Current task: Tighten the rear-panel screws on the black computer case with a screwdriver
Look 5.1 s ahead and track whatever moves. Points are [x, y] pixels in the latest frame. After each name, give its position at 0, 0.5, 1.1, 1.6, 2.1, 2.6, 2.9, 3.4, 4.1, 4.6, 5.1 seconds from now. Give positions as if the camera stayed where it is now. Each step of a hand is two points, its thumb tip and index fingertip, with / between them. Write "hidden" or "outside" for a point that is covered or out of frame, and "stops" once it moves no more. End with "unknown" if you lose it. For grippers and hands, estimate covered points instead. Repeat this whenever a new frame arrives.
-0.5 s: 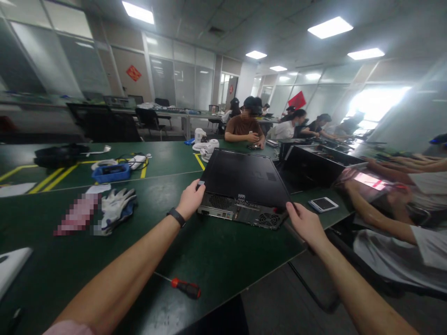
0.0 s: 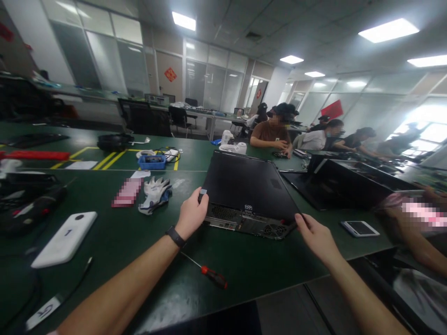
black computer case: [248, 195] [210, 190] stops
black case side panel: [247, 182] [213, 178] stops
left hand: [205, 195]/[204, 187] [169, 199]/[168, 191] [164, 202]/[164, 194] [163, 203]/[165, 196] [163, 204]/[163, 197] [163, 204]/[163, 198] [163, 204]/[163, 197] [159, 202]/[157, 196] [158, 203]/[155, 198] [167, 208]/[156, 198] [167, 205]/[163, 198]
right hand: [296, 216]/[294, 218] [263, 205]/[262, 206] [261, 207]/[261, 206] [261, 206]/[261, 206] [260, 206]/[261, 205] [260, 206]/[261, 205] [261, 206]/[261, 205] [259, 212]/[258, 206] [258, 212]/[259, 204] [257, 211]/[259, 205] [255, 208]/[255, 207]

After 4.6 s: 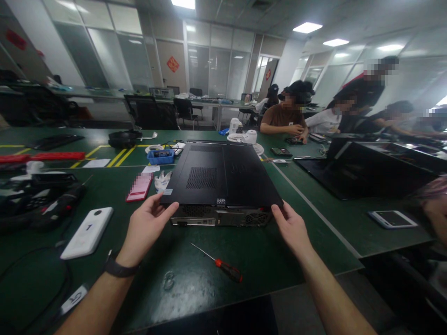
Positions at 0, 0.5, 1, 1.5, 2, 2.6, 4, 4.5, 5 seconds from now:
black case side panel: [221, 171] [221, 170] [219, 170] [218, 171] [218, 171] [218, 165] [220, 160] [220, 161] [217, 166]
right hand: [272, 204]/[273, 196] [270, 200]/[269, 199] [271, 201]/[267, 197] [273, 200]/[268, 194] [272, 199]/[266, 193] [269, 188]/[263, 186] [267, 180]/[264, 184] [268, 185]/[265, 188] unknown

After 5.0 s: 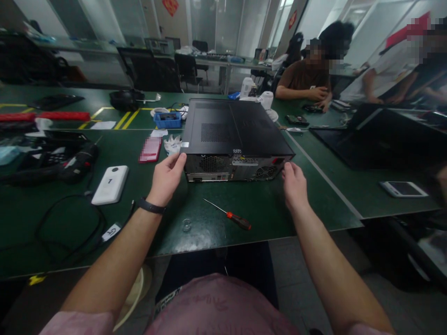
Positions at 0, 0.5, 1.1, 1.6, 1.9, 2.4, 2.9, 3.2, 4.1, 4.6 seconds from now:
orange and black screwdriver: [229, 215] [229, 215] [241, 202] [247, 200] [259, 199] [282, 183] [265, 188] [264, 191] [264, 192] [256, 190]
small metal screw: hidden hidden hidden hidden [237, 172] [238, 163] [232, 154] [232, 158] [233, 160] [235, 163]
left hand: [186, 155]/[187, 154] [193, 176]/[183, 165] [218, 210]/[215, 211] [223, 189]/[222, 191] [238, 180]/[236, 179] [237, 167]/[238, 165] [230, 158]/[229, 155] [230, 160]/[231, 157] [231, 161]/[233, 158] [232, 161]/[235, 160]

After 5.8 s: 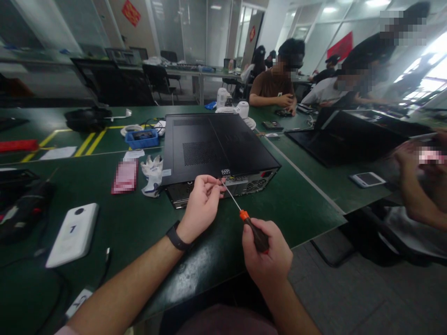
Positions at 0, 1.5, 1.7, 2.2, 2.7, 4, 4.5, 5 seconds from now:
orange and black screwdriver: [244, 215] [241, 213] [243, 211] [246, 210] [244, 209] [247, 198] stops
left hand: [221, 185]/[216, 183] [211, 181]/[212, 170] [211, 181]/[212, 170] [212, 180]/[213, 171] [212, 179]/[211, 170] [216, 172]/[214, 163] stops
right hand: [248, 226]/[251, 223] [251, 230]/[254, 218] [255, 227]/[254, 218] [256, 224]/[260, 214] [256, 222]/[253, 216] [257, 211]/[256, 203] stops

